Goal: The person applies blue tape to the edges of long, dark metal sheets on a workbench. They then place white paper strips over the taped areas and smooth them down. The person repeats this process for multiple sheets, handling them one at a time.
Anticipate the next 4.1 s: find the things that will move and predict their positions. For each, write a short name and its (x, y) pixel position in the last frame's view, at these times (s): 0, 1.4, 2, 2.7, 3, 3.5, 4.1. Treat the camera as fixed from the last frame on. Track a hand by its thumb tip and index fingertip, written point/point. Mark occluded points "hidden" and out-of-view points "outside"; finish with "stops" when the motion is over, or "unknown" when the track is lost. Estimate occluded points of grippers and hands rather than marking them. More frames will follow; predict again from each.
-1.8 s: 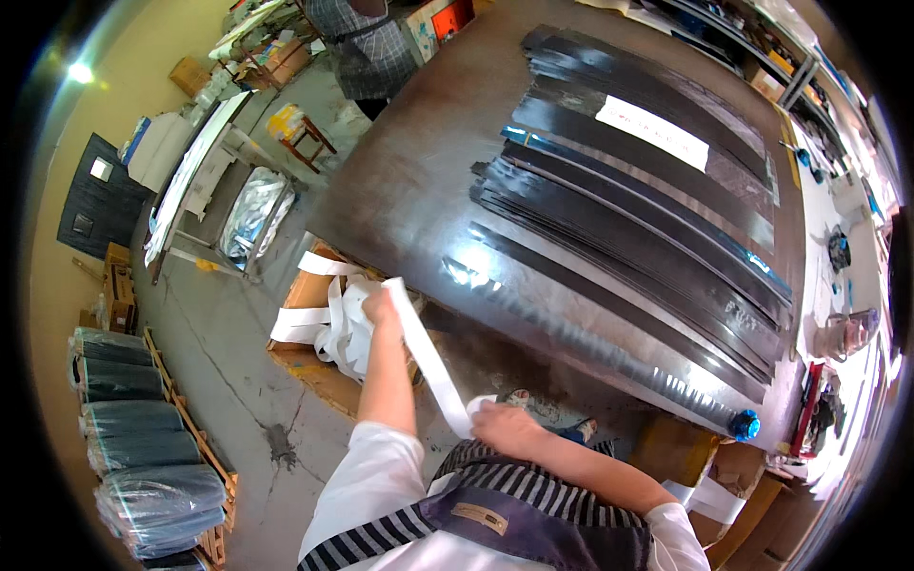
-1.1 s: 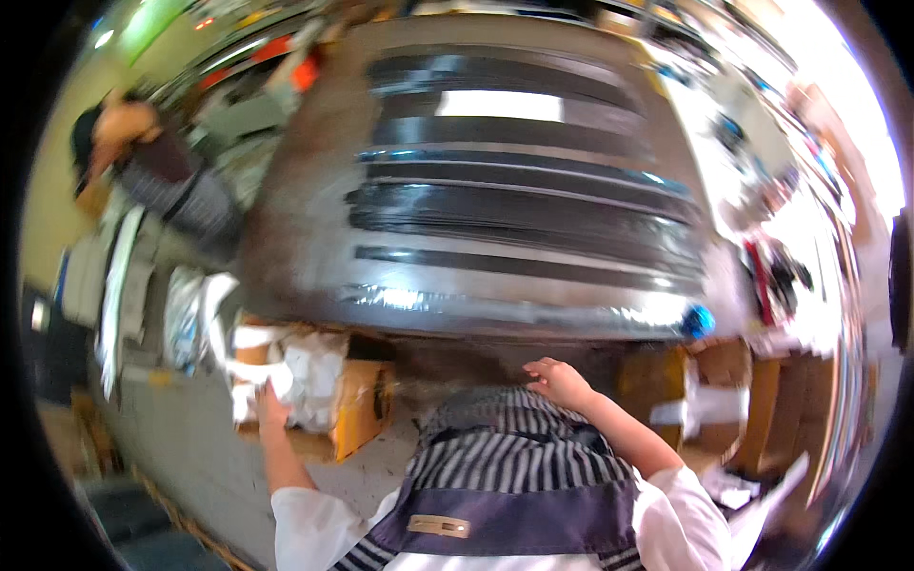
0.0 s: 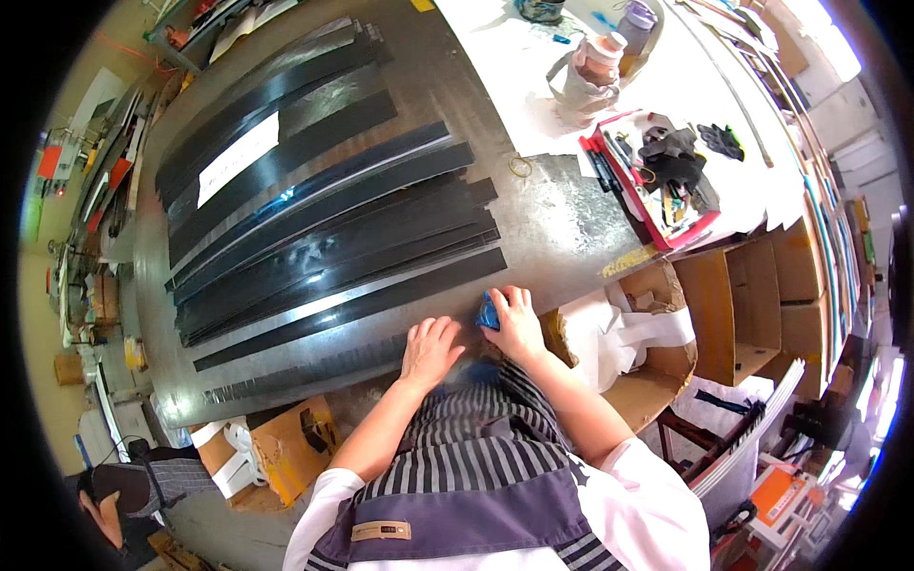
blue tape-wrapped weight: (490, 311) (573, 258) stops
glossy blue-black film strip: (343, 365) (341, 371) (371, 374) (377, 324) stops
left hand: (460, 350)/(457, 327) (440, 329)/(439, 324) (426, 336)/(364, 299) (351, 319)/(338, 317) stops
right hand: (487, 330)/(496, 289) (457, 325)/(458, 309) (476, 292)/(475, 292) (509, 265)/(514, 264) (509, 268)/(514, 266) (511, 266)/(516, 264) (506, 268)/(503, 257)

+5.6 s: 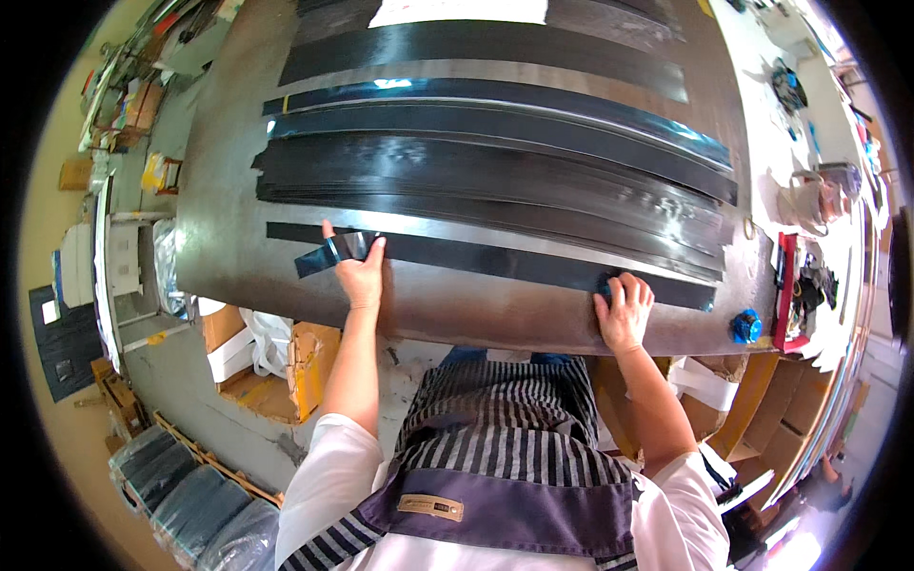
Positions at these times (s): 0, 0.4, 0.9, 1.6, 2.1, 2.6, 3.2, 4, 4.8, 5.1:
glossy blue-black film strip: (478, 258) (478, 258) (467, 253) (440, 248) (445, 247) (513, 257) stops
long matte black strip: hidden hidden hidden hidden hidden hidden hidden (541, 235) (584, 235) (524, 272)
left hand: (382, 240)/(327, 222) (388, 241)/(335, 218) (394, 241)/(342, 218) (288, 230)/(241, 225) (292, 228)/(248, 219) (321, 228)/(270, 212) (343, 230)/(290, 213) (523, 261)/(519, 234) (519, 202)/(541, 212) (336, 240)/(327, 235)
right hand: (598, 298)/(611, 281) (606, 299)/(618, 281) (465, 293)/(464, 269) (441, 279)/(439, 259) (444, 277)/(442, 259) (443, 277)/(442, 259) (436, 278)/(441, 256) (683, 280)/(699, 265) (728, 277)/(734, 273) (711, 301)/(713, 301)

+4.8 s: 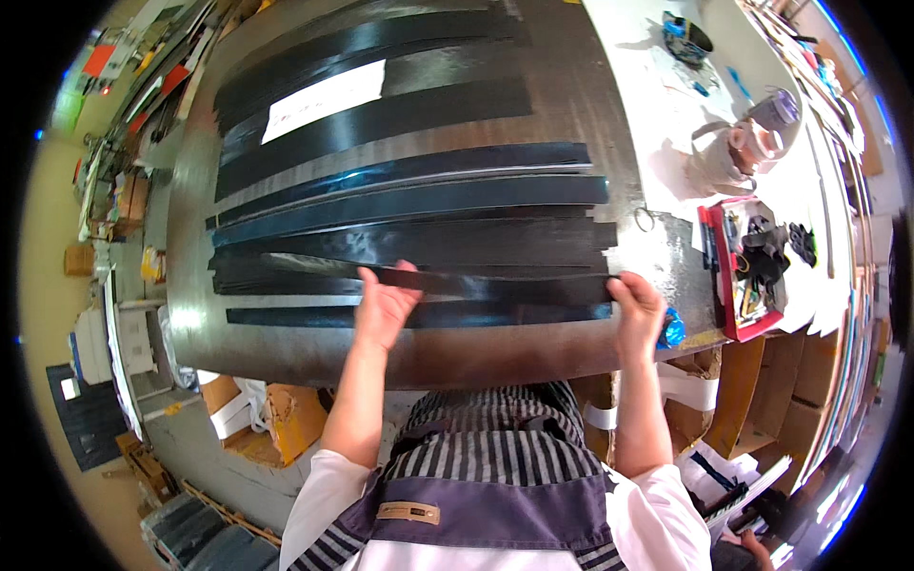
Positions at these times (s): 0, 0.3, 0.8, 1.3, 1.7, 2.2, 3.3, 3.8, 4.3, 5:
long matte black strip: (436, 283) (413, 322) (404, 319) (417, 306) stops
glossy blue-black film strip: (407, 200) (407, 200) (407, 200) (407, 200) (415, 204) (396, 206) (417, 352) (420, 354) (427, 352) (396, 355)
white backing paper strip: hidden hidden hidden hidden hidden hidden (396, 361) (423, 362) (440, 362) (395, 361)
left hand: (369, 269)/(397, 271) (270, 318)/(265, 315) (291, 326)/(268, 333) (512, 544)/(574, 487) (588, 552)/(647, 501) (485, 281)/(505, 281) (293, 350)/(272, 351) (552, 371)/(566, 359) (559, 362)/(581, 355) (568, 357)/(586, 345)
right hand: (608, 284)/(616, 278) (618, 310)/(622, 309) (613, 301)/(620, 303) (611, 249)/(623, 244) (603, 197)/(617, 201) (619, 198)/(622, 175) (611, 348)/(620, 327) (587, 354)/(598, 334) (589, 362)/(590, 351) (595, 355)/(595, 347)

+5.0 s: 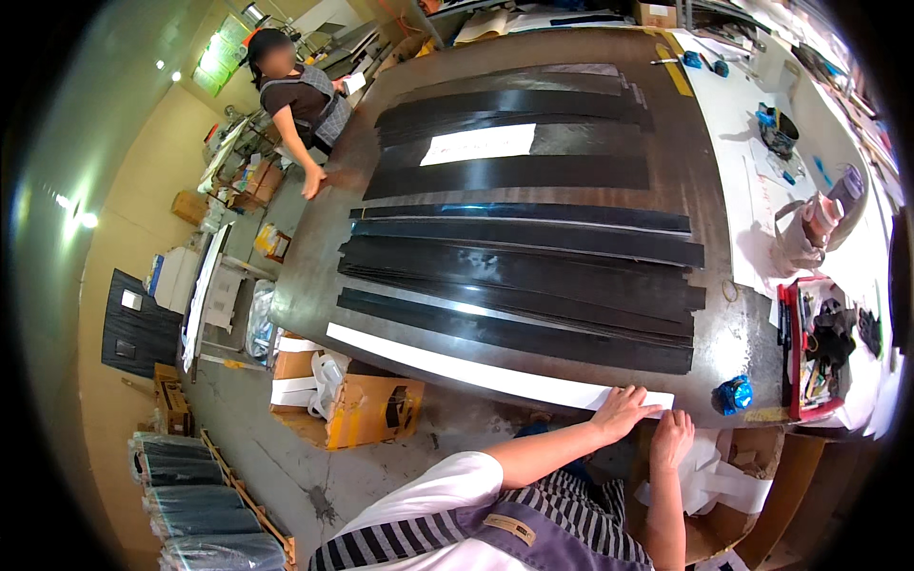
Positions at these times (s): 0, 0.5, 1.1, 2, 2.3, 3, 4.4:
glossy blue-black film strip: (486, 375) (497, 377) (508, 383) (500, 383) (500, 383) (501, 372) (501, 372)
white backing paper strip: (486, 375) (503, 374) (538, 381) (535, 379) (539, 380) (542, 382) (509, 392)
left hand: (643, 411)/(661, 403) (645, 411)/(659, 406) (631, 412)/(656, 408) (635, 413)/(654, 408) (634, 413)/(651, 407) (615, 412)/(624, 408) (492, 383)/(498, 377)
right hand: (666, 416)/(668, 409) (664, 413)/(669, 402) (660, 413)/(663, 408) (661, 410)/(664, 413) (671, 403)/(676, 401) (702, 395)/(718, 386) (505, 513)/(496, 505)

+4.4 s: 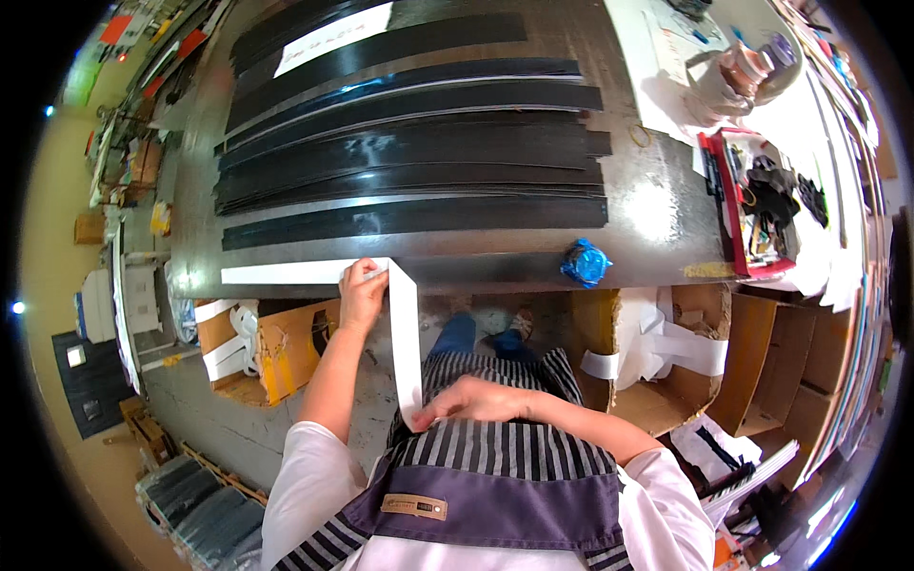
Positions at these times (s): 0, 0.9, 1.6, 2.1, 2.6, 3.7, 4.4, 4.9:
white backing paper strip: (400, 285) (290, 322) (235, 323) (248, 332) (222, 331) (221, 345) hidden hidden
left hand: (390, 281)/(395, 273) (300, 282)/(310, 274) (258, 281)/(257, 273) (239, 278)/(239, 274) (230, 317)/(219, 313) (333, 317)/(342, 309) (524, 397)/(523, 385) (520, 302)/(528, 291)
right hand: (440, 424)/(428, 418) (308, 399)/(303, 392) (251, 369)/(251, 367) (296, 391)/(298, 387) (266, 332)/(262, 328) (475, 399)/(475, 395) (562, 391)/(562, 385) (611, 332)/(617, 325)

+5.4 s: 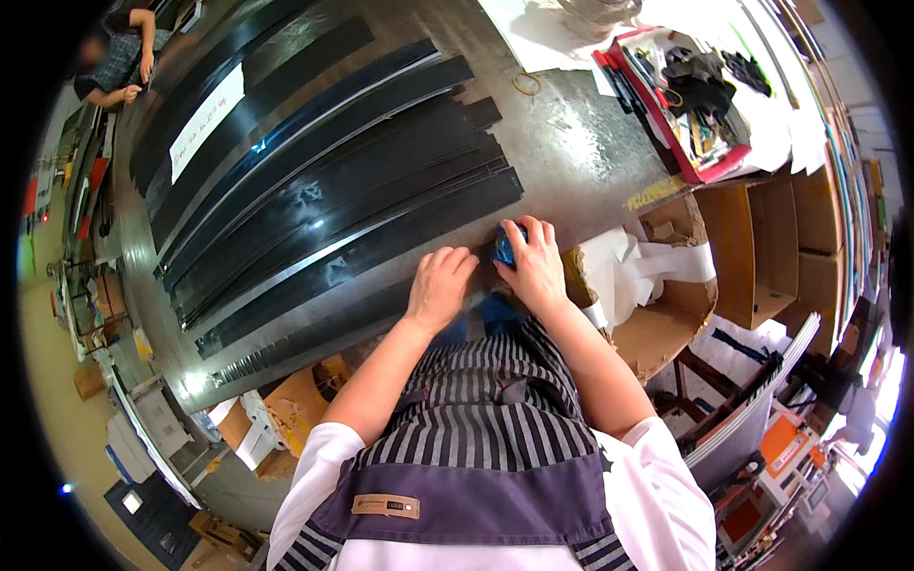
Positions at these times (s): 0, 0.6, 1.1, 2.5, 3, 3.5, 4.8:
blue tape-wrapped weight: (507, 247) (593, 193) stops
glossy blue-black film strip: (364, 314) (364, 314) (375, 319) (381, 278) (382, 271) (380, 275) (387, 271)
left hand: (468, 274)/(474, 261) (473, 276)/(477, 262) (496, 287)/(481, 257) (326, 290)/(314, 285) (337, 283)/(323, 281) (341, 282)/(327, 282) (345, 279)/(330, 281)
right hand: (502, 263)/(510, 222) (547, 241)/(565, 222) (509, 260)/(526, 222) (521, 197)/(527, 192) (519, 195)/(525, 192) (522, 193)/(529, 190) (471, 209)/(499, 185)

